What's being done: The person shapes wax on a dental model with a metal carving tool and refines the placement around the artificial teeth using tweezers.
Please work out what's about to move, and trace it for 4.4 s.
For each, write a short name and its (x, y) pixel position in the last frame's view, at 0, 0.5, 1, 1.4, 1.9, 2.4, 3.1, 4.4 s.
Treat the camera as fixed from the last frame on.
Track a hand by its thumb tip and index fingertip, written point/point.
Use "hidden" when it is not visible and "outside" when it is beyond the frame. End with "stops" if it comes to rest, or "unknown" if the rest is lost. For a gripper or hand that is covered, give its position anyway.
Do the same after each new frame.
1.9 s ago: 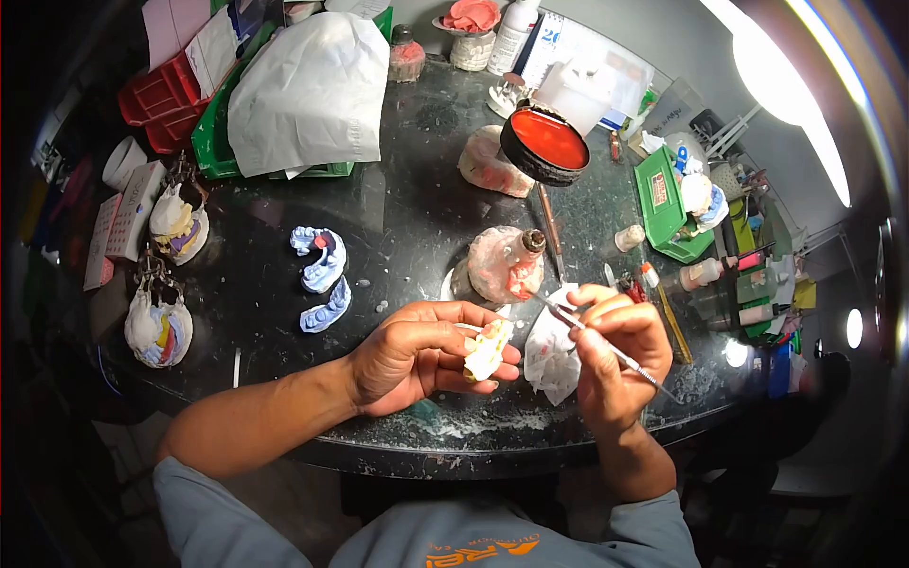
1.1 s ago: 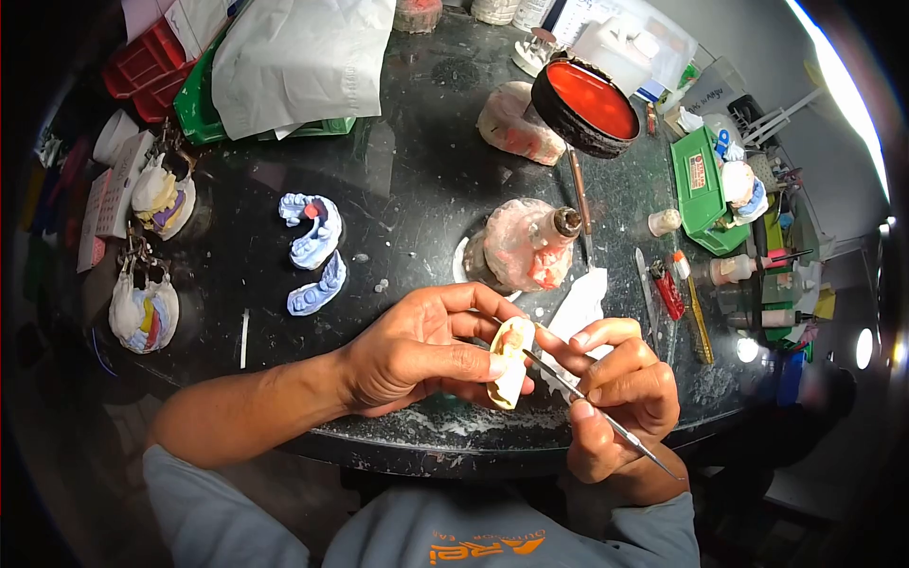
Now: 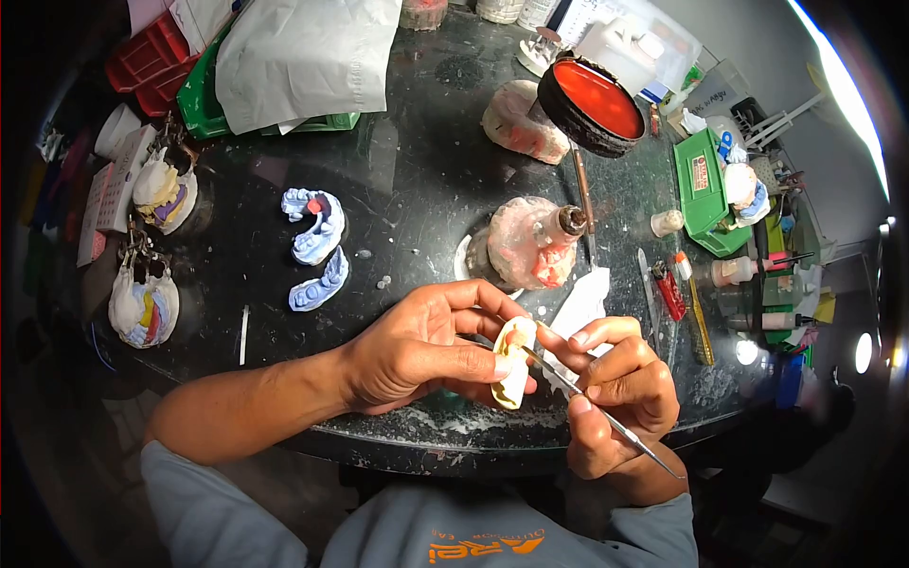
metal wax carving tool: (599, 410) (676, 322) (739, 171) (746, 197) (647, 367) (619, 396) (617, 396) (630, 342)
left hand: (499, 367)/(521, 322) (496, 357)/(528, 318) (503, 368)/(528, 324) (502, 367)/(525, 329) (491, 344)/(528, 315) (499, 360)/(527, 313) (505, 368)/(524, 320) (490, 333)/(530, 321)
right hand: (571, 393)/(591, 392) (650, 309)/(680, 305) (696, 148)/(697, 148) (710, 174)/(713, 169) (639, 362)/(639, 352) (601, 389)/(609, 375) (600, 395)/(606, 377) (613, 343)/(628, 313)

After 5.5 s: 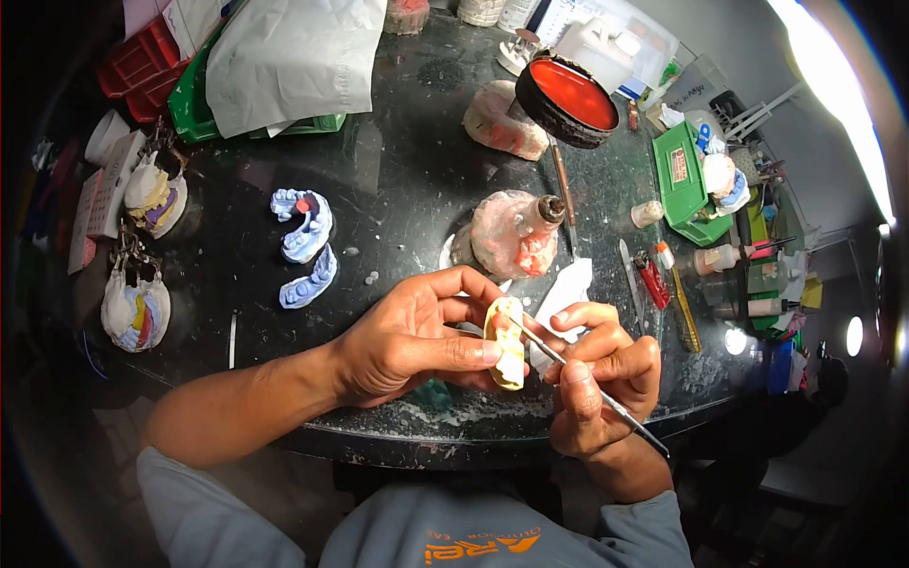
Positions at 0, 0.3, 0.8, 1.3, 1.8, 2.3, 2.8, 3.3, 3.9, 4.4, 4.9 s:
yellow dental model: (506, 342) (506, 342) (506, 342) (504, 341) (504, 341) (504, 342) (503, 342) (504, 343) (506, 338) (491, 336) (484, 340)
metal wax carving tool: (587, 381) (587, 386) (587, 386) (587, 388) (587, 389) (591, 390) (593, 394) (592, 394) (600, 390) (640, 337) (566, 328)
left hand: (493, 352)/(506, 303) (492, 355)/(504, 305) (490, 351)/(502, 305) (491, 352)/(501, 301) (490, 351)/(504, 302) (493, 357)/(504, 303) (489, 360)/(503, 304) (490, 363)/(503, 304) (487, 338)/(515, 302) (474, 323)/(513, 311) (478, 342)/(502, 327)
right hand: (558, 365)/(589, 365) (559, 366)/(587, 368) (558, 365)/(586, 368) (556, 363)/(580, 368) (558, 365)/(583, 370) (567, 369)/(590, 373) (563, 371)/(586, 376) (562, 371)/(585, 375) (572, 366)/(595, 371) (619, 309)/(642, 294) (574, 307)/(571, 297)

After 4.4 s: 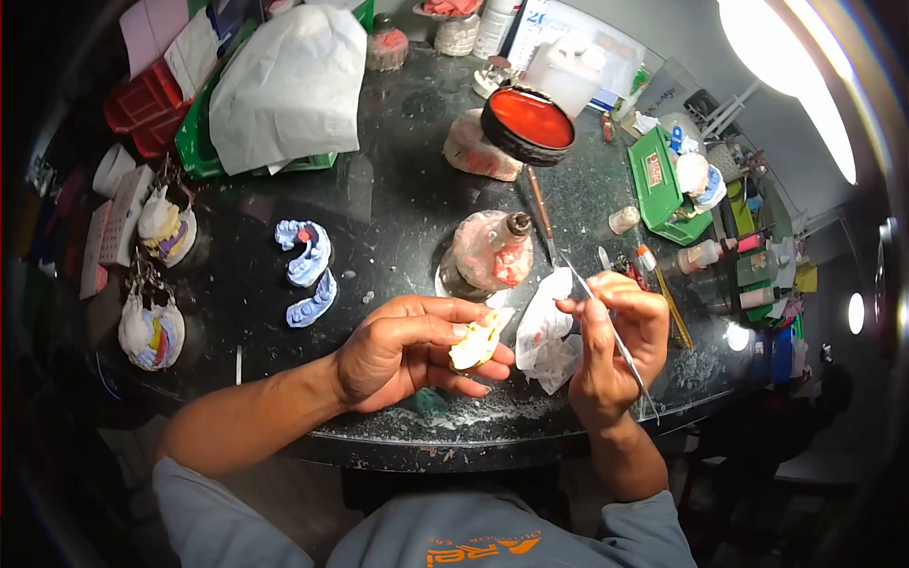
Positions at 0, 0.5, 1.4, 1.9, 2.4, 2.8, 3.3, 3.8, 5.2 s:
yellow dental model: (476, 342) (470, 347) (467, 368) (462, 359) stops
metal wax carving tool: (611, 331) (547, 332) (599, 391) hidden hidden hidden hidden hidden hidden
left hand: (457, 329)/(495, 318) (464, 347)/(487, 335) (464, 368)/(477, 348) (398, 399)/(394, 367) (405, 431)/(406, 412) (406, 449)/(407, 431) (408, 441)/(407, 425) (408, 441)/(406, 439) (408, 440)/(405, 434)
right hand: (588, 307)/(608, 291) (554, 312)/(549, 302) (598, 382)/(603, 380) (609, 446)/(612, 447) (602, 455)/(605, 455) stops

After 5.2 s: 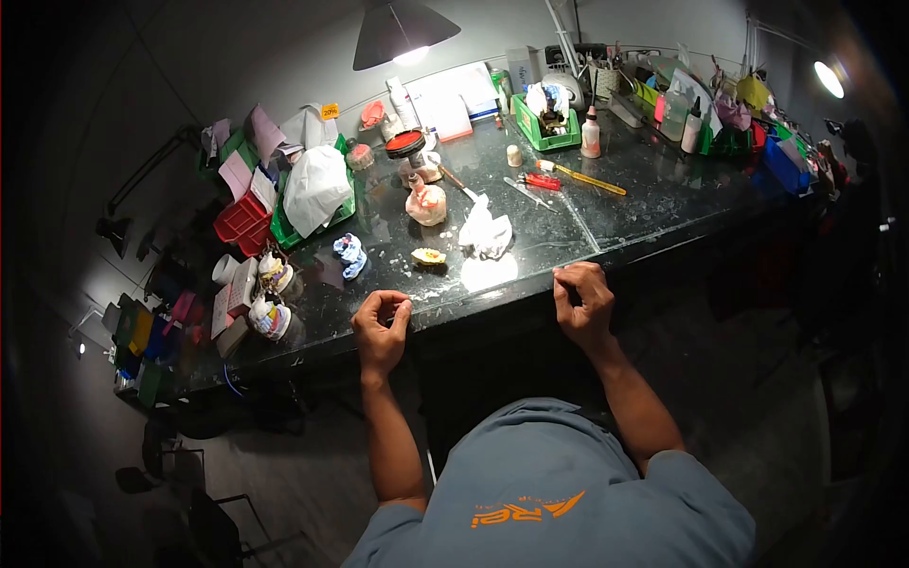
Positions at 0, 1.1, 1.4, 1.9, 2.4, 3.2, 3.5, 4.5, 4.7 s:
left hand: (406, 303)/(404, 300) (406, 302)/(405, 304) (407, 303)/(402, 291) (434, 312)/(395, 269) (445, 345)/(427, 312) stops
right hand: (560, 283)/(558, 275) (560, 281)/(558, 274) (559, 281)/(558, 274) (538, 309)/(537, 270) stops

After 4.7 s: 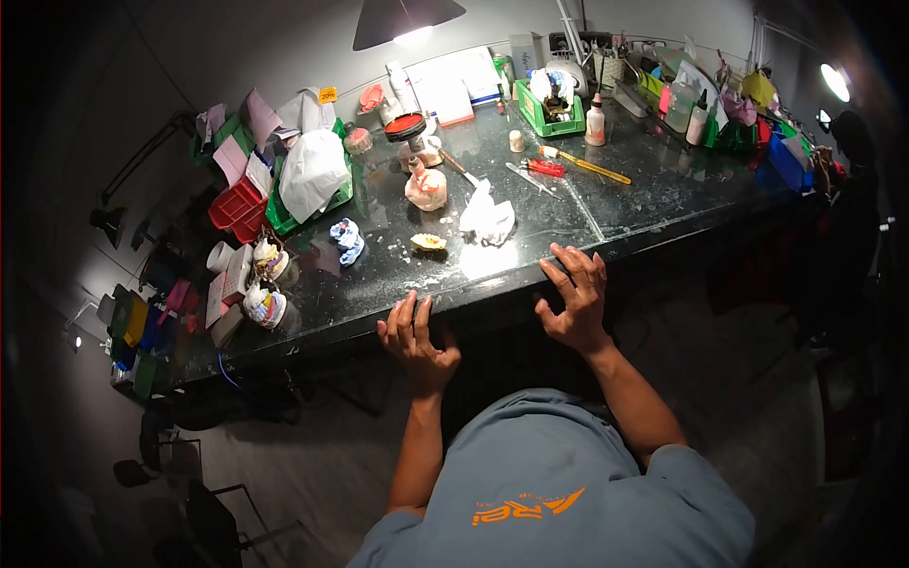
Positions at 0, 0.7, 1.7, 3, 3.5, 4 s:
left hand: (449, 331)/(428, 300) (450, 330)/(428, 300) (449, 327)/(429, 300) (454, 330)/(427, 300) (452, 330)/(427, 300) (460, 338)/(457, 321)

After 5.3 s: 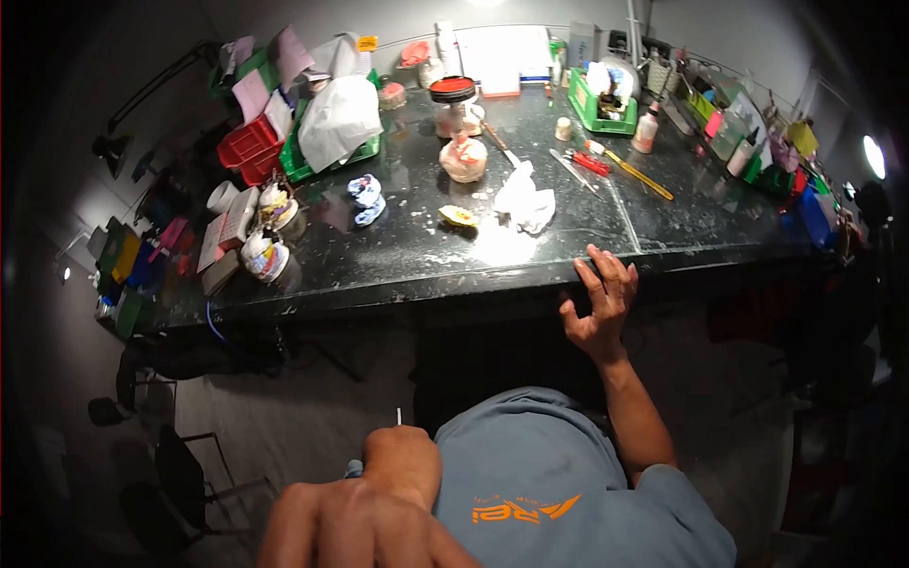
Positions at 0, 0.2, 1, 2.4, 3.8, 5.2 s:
left hand: outside outside outside outside (436, 257)/(426, 253) (438, 257)/(427, 254)
right hand: (567, 297)/(577, 262) (567, 297)/(576, 262) (568, 298)/(576, 263) (566, 297)/(576, 262) (625, 567)/(624, 557) (587, 187)/(588, 187)

